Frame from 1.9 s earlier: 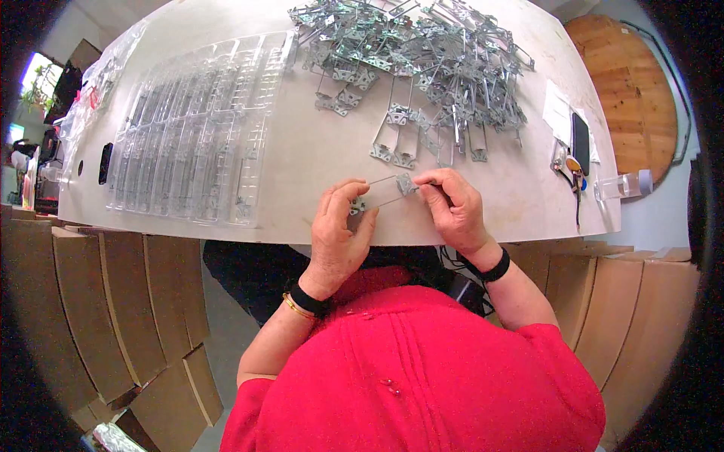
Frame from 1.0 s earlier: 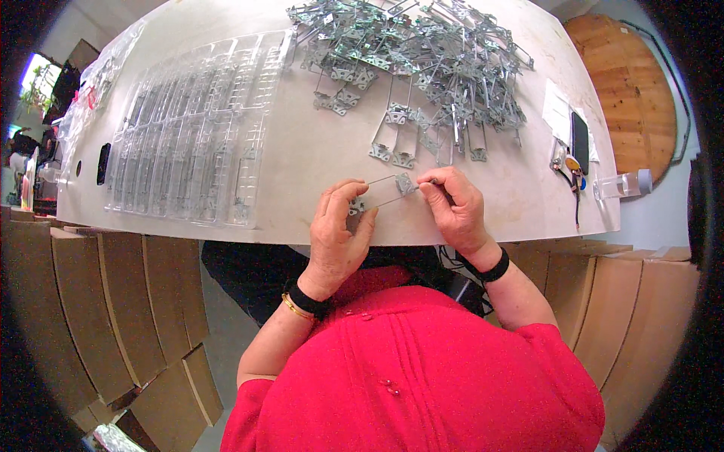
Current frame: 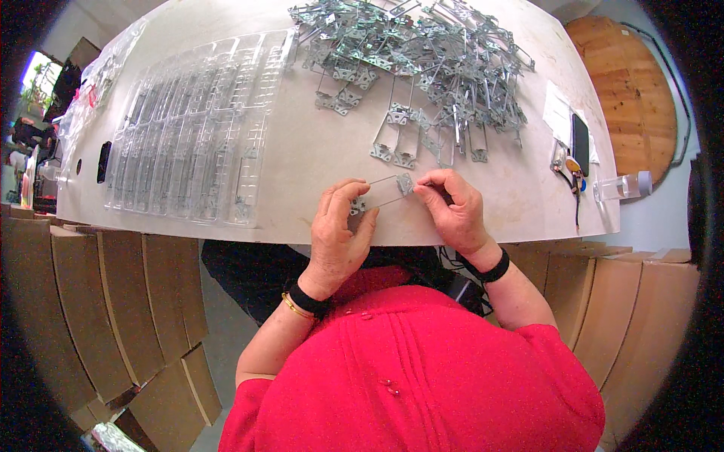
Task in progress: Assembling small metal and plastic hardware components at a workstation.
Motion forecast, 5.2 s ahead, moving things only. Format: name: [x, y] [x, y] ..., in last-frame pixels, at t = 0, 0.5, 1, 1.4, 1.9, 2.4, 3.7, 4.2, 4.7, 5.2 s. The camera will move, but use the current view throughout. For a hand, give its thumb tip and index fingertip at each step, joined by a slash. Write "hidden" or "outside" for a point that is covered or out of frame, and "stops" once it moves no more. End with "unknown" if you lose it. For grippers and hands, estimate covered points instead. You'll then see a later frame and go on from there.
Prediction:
small thin metal tool: [430, 186] [427, 186] [427, 186] [427, 186] [429, 190] [430, 193] [419, 199] [420, 195] [413, 193] [427, 188]
right hand: [419, 189]/[423, 182] [421, 190]/[419, 181] [418, 190]/[421, 183] [417, 189]/[420, 183] [418, 190]/[422, 184] [413, 194]/[417, 191] [408, 206]/[409, 197] [412, 201]/[411, 192] [410, 198]/[406, 187] [420, 192]/[419, 180]

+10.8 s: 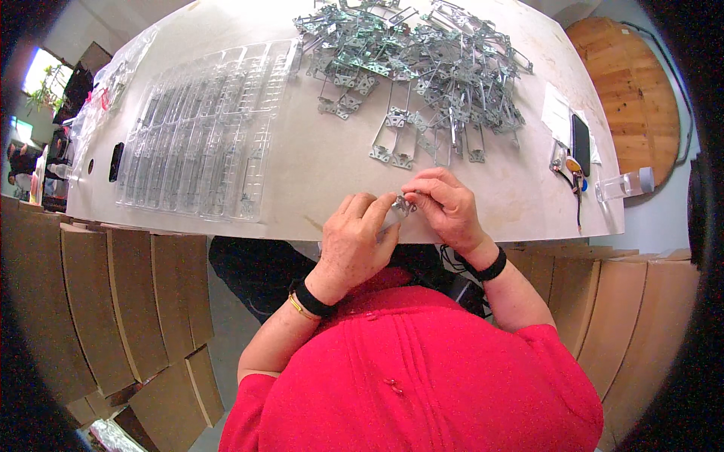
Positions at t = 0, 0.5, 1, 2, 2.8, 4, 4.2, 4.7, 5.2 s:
metal frame bracket: hidden [391, 217] [392, 212] [399, 202] [401, 201] [363, 185] [348, 190] [336, 194] [338, 192]
small thin metal tool: [421, 195] [421, 194] [424, 188] [421, 190] [423, 190] [430, 186] stops
right hand: [409, 198]/[411, 189] [410, 197]/[410, 188] [416, 190]/[417, 185] [413, 192]/[414, 186] [413, 194]/[413, 187] [428, 182]/[424, 181] stops

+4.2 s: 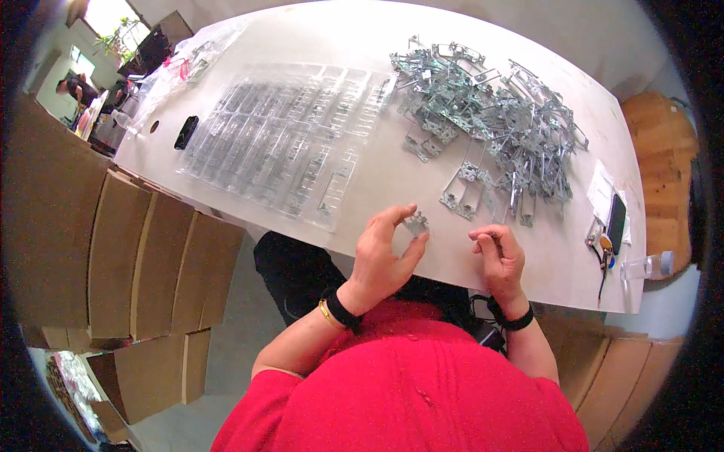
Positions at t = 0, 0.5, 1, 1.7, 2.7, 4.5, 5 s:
metal frame bracket: [415, 225] [402, 226] [403, 225] [406, 224] [406, 220] [253, 96] [258, 96]
left hand: [420, 236]/[408, 209] [403, 244]/[392, 215] [398, 242]/[389, 217] [394, 243]/[390, 219] [395, 234]/[386, 226] [242, 102]/[237, 103] [248, 105]/[243, 102]

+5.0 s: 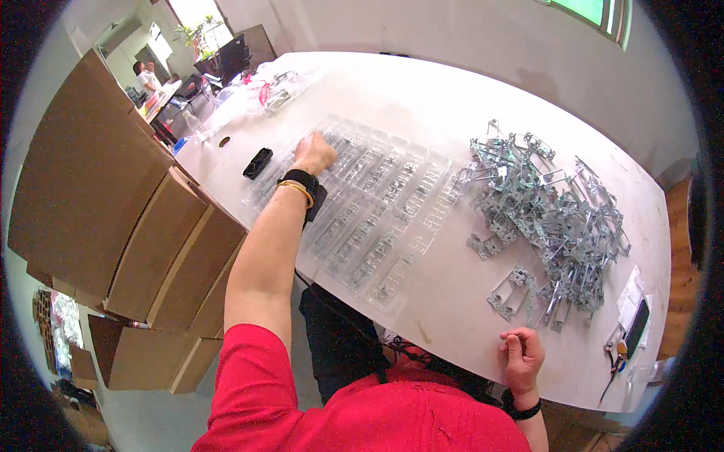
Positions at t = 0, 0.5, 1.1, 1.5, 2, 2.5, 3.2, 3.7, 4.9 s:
small thin metal tool: [518, 339] [519, 339] [510, 336] [506, 339] [508, 344] stops
metal frame bracket: [527, 257] [527, 257] [527, 257] [527, 257] [527, 257] [524, 259] [525, 239] [500, 248] [470, 259]
left hand: [326, 155]/[320, 149] [331, 156]/[322, 150] [432, 206]/[419, 200] [493, 310]/[490, 297] [486, 300]/[490, 286] [499, 290]/[488, 279] [517, 247]/[506, 247] [489, 249]/[478, 253] [481, 284]/[486, 283]
right hand: [512, 335]/[509, 336] [511, 336]/[511, 337] [504, 333]/[503, 333] [501, 339]/[501, 336] [499, 345]/[500, 342] stops

